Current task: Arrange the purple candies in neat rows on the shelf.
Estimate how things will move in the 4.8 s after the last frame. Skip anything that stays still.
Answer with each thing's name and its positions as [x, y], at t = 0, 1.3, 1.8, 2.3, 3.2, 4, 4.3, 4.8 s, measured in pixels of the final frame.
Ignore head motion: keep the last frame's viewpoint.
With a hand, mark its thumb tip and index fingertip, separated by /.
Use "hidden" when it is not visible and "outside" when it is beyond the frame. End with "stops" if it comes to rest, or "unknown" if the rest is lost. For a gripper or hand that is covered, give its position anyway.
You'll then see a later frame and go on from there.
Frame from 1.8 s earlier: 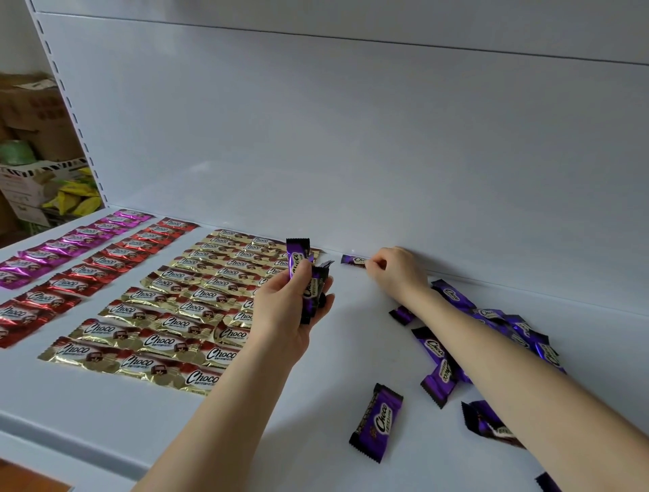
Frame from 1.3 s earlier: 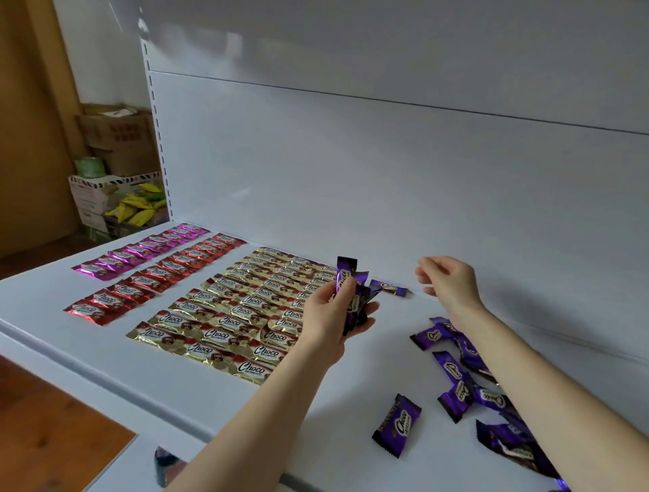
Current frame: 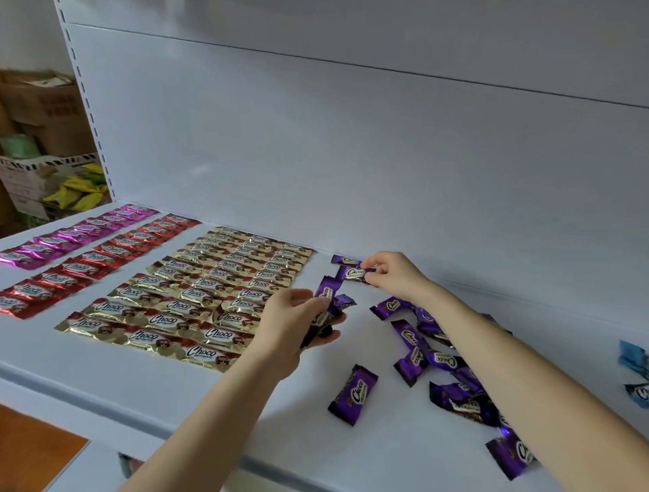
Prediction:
purple Choco candy: [356, 274] [347, 264] [346, 269] stops
purple Choco candy: [327, 291] [331, 300] [332, 300] [338, 300] [341, 281] [339, 276] [339, 277] [334, 279]
handful of purple candies: [324, 314] [319, 325] [319, 326] stops
left hand: [327, 298]/[322, 292] [329, 309]/[333, 298] [328, 309]/[331, 295] [331, 307]/[334, 292] [331, 307]/[333, 312] [328, 311]/[330, 302] stops
right hand: [366, 274]/[360, 267] [353, 271]/[357, 276] [364, 259]/[363, 262] [348, 287]/[347, 282] [350, 282]/[351, 282] [351, 280]/[351, 284] [352, 279]/[351, 282] [340, 289]/[333, 282]

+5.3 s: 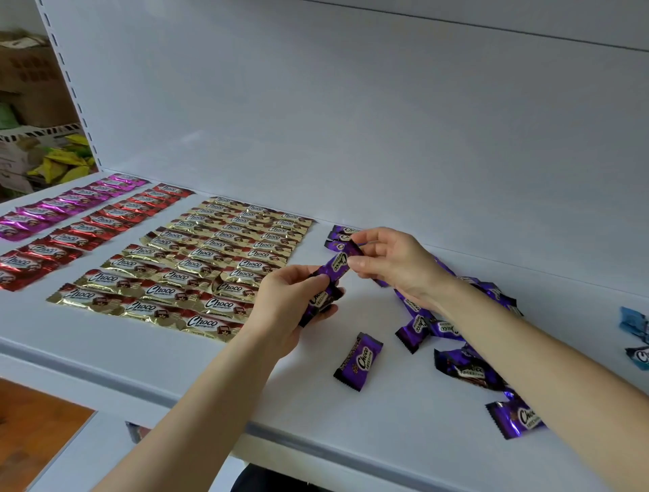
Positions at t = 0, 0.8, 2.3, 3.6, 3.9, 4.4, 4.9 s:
handful of purple candies: [320, 299] [309, 295] [318, 299] [301, 286] [303, 286] [310, 295] [304, 317]
left hand: [328, 278]/[333, 276] [312, 285]/[315, 275] [329, 276]/[331, 270] [308, 283]/[298, 263] [314, 279]/[299, 268] [318, 292]/[314, 275] [313, 290]/[318, 282]
right hand: [348, 263]/[348, 242] [334, 279]/[339, 271] [340, 252]/[334, 241] [342, 265]/[341, 270] [344, 265]/[343, 269] [346, 262]/[345, 264] [337, 298]/[323, 276]

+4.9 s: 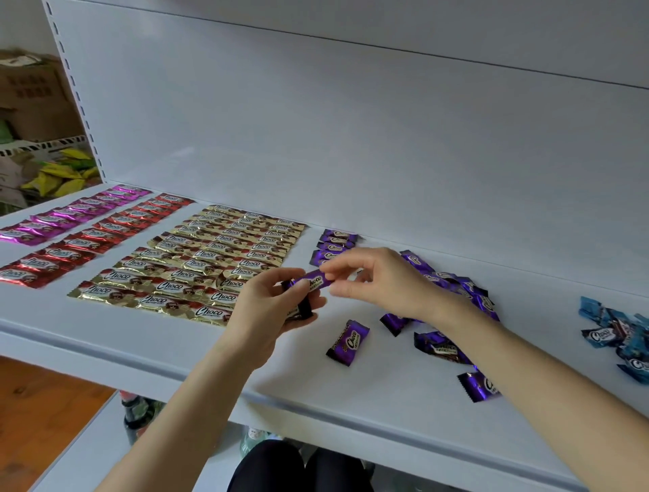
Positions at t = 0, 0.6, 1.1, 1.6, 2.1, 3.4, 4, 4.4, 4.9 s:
purple Choco candy: hidden [287, 320] [281, 324] [282, 324] [308, 316] [322, 287] stops
purple Choco candy: [349, 342] [349, 342] [349, 342] [349, 342] [349, 342] [314, 335] [315, 334] [316, 318] [332, 316]
left hand: [306, 281]/[311, 274] [289, 312]/[296, 293] [287, 287]/[292, 289] [285, 283]/[294, 289] [268, 261]/[310, 276] [311, 330]/[314, 315] [311, 329]/[314, 315] [311, 315]/[312, 300] [299, 321]/[299, 306]
right hand: [327, 287]/[315, 269] [333, 294]/[328, 291] [335, 274]/[331, 276] [335, 274]/[332, 278] [319, 322]/[309, 299] [327, 288]/[330, 281] [327, 286]/[331, 280] [335, 319]/[330, 297] [339, 317]/[344, 306]

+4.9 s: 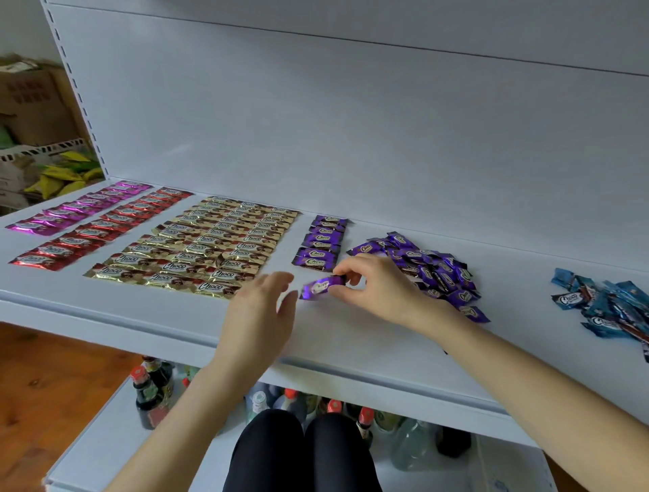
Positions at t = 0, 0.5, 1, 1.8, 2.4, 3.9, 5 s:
purple Choco candy: [321, 287] [309, 282] [307, 274] stops
purple Choco candy: hidden hidden hidden hidden hidden [448, 268] [353, 314]
handful of purple candies: hidden hidden hidden hidden [395, 276] [349, 287] [254, 289]
left hand: [291, 290]/[291, 277] [298, 320]/[295, 329] [296, 319]/[295, 328] [367, 284]/[355, 263] [428, 287]/[408, 251] [366, 272]/[359, 271] [263, 273]/[254, 264]
right hand: [327, 286]/[332, 277] [314, 285]/[319, 276] [311, 278]/[316, 272] [405, 304]/[412, 275] [438, 301]/[445, 279] [445, 259]/[445, 278] [362, 322]/[357, 307]

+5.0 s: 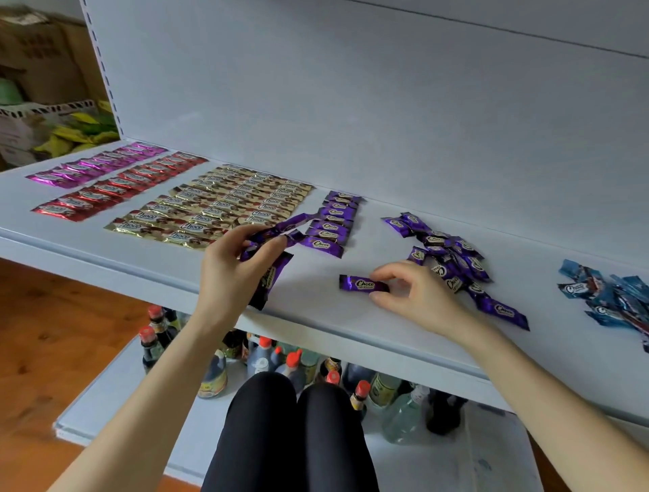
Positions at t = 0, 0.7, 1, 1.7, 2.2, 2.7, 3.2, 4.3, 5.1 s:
purple Choco candy: [364, 284] [315, 254] stops
purple Choco candy: hidden hidden hidden [315, 242] [326, 279] [308, 266] [307, 264] hidden hidden
handful of purple candies: [272, 252] [262, 245] [262, 245] [267, 276] [254, 310] [249, 311] [251, 311] [297, 281] [349, 218]
left hand: [282, 236]/[273, 227] [268, 231]/[263, 224] [268, 230]/[263, 223] [284, 253]/[283, 244] [266, 287]/[264, 279] [260, 291]/[258, 281] [264, 292]/[260, 281] [313, 266]/[312, 245] [362, 203]/[358, 192]
right hand: [372, 293]/[368, 279] [327, 262]/[322, 255] [326, 262]/[322, 258] [328, 235]/[321, 234] [338, 287]/[337, 277] [320, 272]/[313, 263] [328, 271]/[316, 266] [345, 234]/[338, 234] [419, 196]/[427, 179]

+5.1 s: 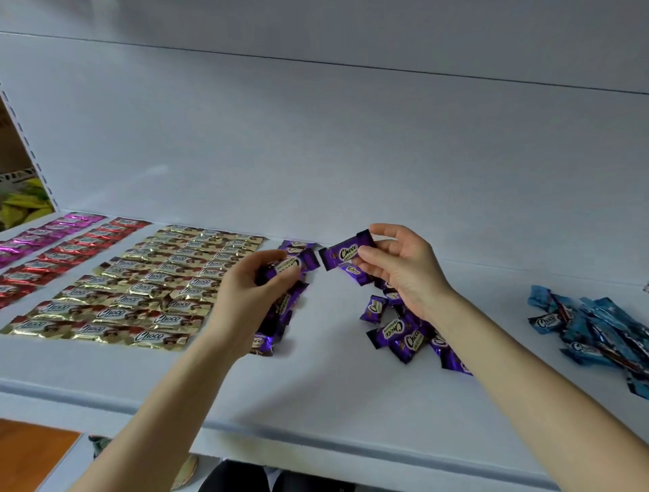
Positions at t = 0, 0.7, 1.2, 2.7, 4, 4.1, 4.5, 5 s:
purple Choco candy: [347, 251] [336, 251] [333, 249] hidden [330, 248] stops
purple Choco candy: hidden hidden hidden [321, 243] [331, 262] [331, 261] [330, 257] [329, 256]
handful of purple candies: [285, 284] [272, 248] [271, 251] [293, 270] [278, 264] stops
left hand: [297, 266]/[292, 254] [275, 241]/[284, 239] [274, 233]/[279, 238] [313, 246]/[308, 248] [287, 248]/[287, 244] [287, 246]/[289, 244] [282, 242]/[283, 242] [281, 250]/[279, 243]
right hand: [361, 249]/[366, 230] [347, 245]/[349, 241] [343, 250]/[341, 256] [328, 250]/[323, 235] [344, 261]/[338, 264] [342, 261]/[338, 264] [341, 257]/[335, 259] [340, 255]/[334, 257]

